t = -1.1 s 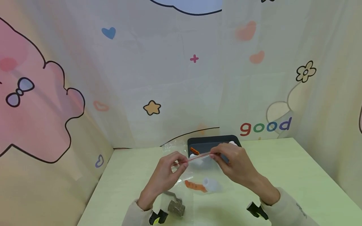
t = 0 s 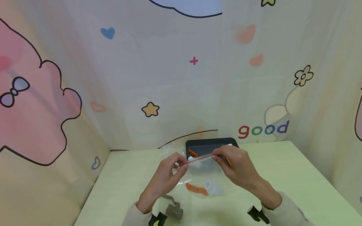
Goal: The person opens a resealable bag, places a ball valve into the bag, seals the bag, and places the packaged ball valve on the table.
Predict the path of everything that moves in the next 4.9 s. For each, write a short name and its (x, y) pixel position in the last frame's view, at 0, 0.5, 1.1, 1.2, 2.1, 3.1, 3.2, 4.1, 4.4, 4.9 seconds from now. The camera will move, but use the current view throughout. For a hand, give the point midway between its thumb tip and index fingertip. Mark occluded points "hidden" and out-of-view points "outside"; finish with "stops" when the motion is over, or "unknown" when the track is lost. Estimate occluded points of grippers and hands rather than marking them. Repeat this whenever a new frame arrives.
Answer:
clear resealable bag: (203, 178) (203, 177) (202, 177) (203, 177) (205, 176) (206, 177) (206, 177) (210, 178) (209, 180) (208, 188)
white ball valve with orange handle: (208, 189) (208, 187) (207, 188) (209, 188) (211, 187) (213, 188) (213, 188) (217, 188) (215, 191) (210, 198)
left hand: (189, 163) (187, 166) (185, 165) (185, 166) (182, 166) (186, 165) (187, 165) (190, 167) (189, 169) (189, 176)
right hand: (212, 156) (212, 154) (213, 154) (214, 154) (217, 153) (216, 152) (217, 153) (221, 154) (223, 157) (226, 167)

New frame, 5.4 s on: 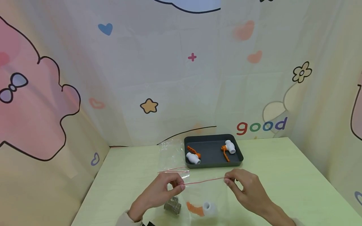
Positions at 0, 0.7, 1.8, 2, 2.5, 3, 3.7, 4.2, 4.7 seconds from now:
clear resealable bag: (204, 199) (205, 192) stops
white ball valve with orange handle: (205, 210) (204, 205) (206, 200) stops
left hand: (185, 183) (187, 172) (188, 166) (188, 166) (187, 164) (180, 158) (179, 157) (180, 161) (179, 163)
right hand: (222, 176) (218, 164) (214, 161) (214, 160) (213, 156) (209, 151) (202, 158) (202, 163) (202, 164)

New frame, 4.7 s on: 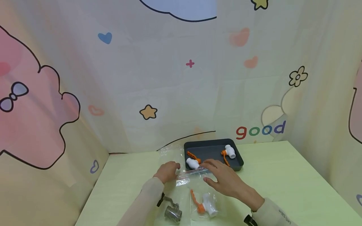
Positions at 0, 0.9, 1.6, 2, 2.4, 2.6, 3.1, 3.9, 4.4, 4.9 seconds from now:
clear resealable bag: (171, 158) (175, 160) (176, 157) (179, 155) (188, 153) (193, 152) (199, 152) (202, 152) (203, 155) (195, 167)
left hand: (179, 169) (173, 157) (171, 147) (177, 144) (187, 145) (191, 145) (197, 150) (191, 155) (190, 157) (187, 159)
right hand: (202, 169) (203, 163) (203, 153) (200, 151) (198, 151) (196, 151) (201, 151) (217, 150) (217, 153) (208, 162)

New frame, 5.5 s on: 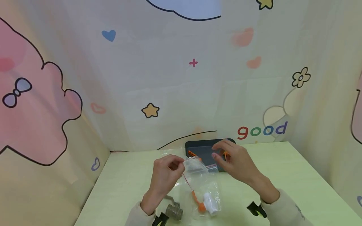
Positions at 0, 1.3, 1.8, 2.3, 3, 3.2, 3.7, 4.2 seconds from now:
white ball valve with orange handle: (228, 153) (228, 153) (230, 151) (230, 151) (227, 152) (228, 151) (227, 143) (225, 140)
right hand: (212, 152) (221, 152) (226, 160) (228, 159) (227, 147) (226, 145) (226, 137) (225, 134)

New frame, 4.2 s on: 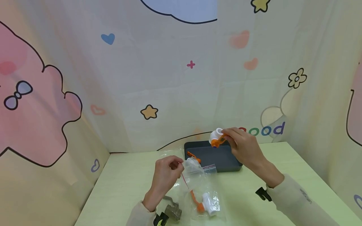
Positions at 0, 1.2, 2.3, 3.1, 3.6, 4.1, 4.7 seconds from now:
white ball valve with orange handle: (217, 137) (204, 155) (198, 173) (197, 184) (193, 179) (193, 180) (207, 182)
left hand: (183, 161) (189, 153) (195, 155) (191, 152) (186, 150) (186, 151) (181, 151)
right hand: (222, 135) (211, 151) (198, 164) (201, 166) (208, 167) (202, 165) (208, 154)

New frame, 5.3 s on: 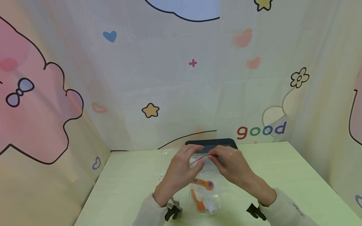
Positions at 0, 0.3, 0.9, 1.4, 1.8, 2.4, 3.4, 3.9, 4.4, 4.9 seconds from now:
left hand: (203, 153) (204, 157) (204, 158) (201, 158) (200, 160) (197, 160) (195, 161) (193, 161) (193, 163) (191, 163)
right hand: (208, 155) (207, 157) (207, 158) (208, 157) (209, 157) (211, 157) (213, 155) (213, 155) (215, 154) (218, 154)

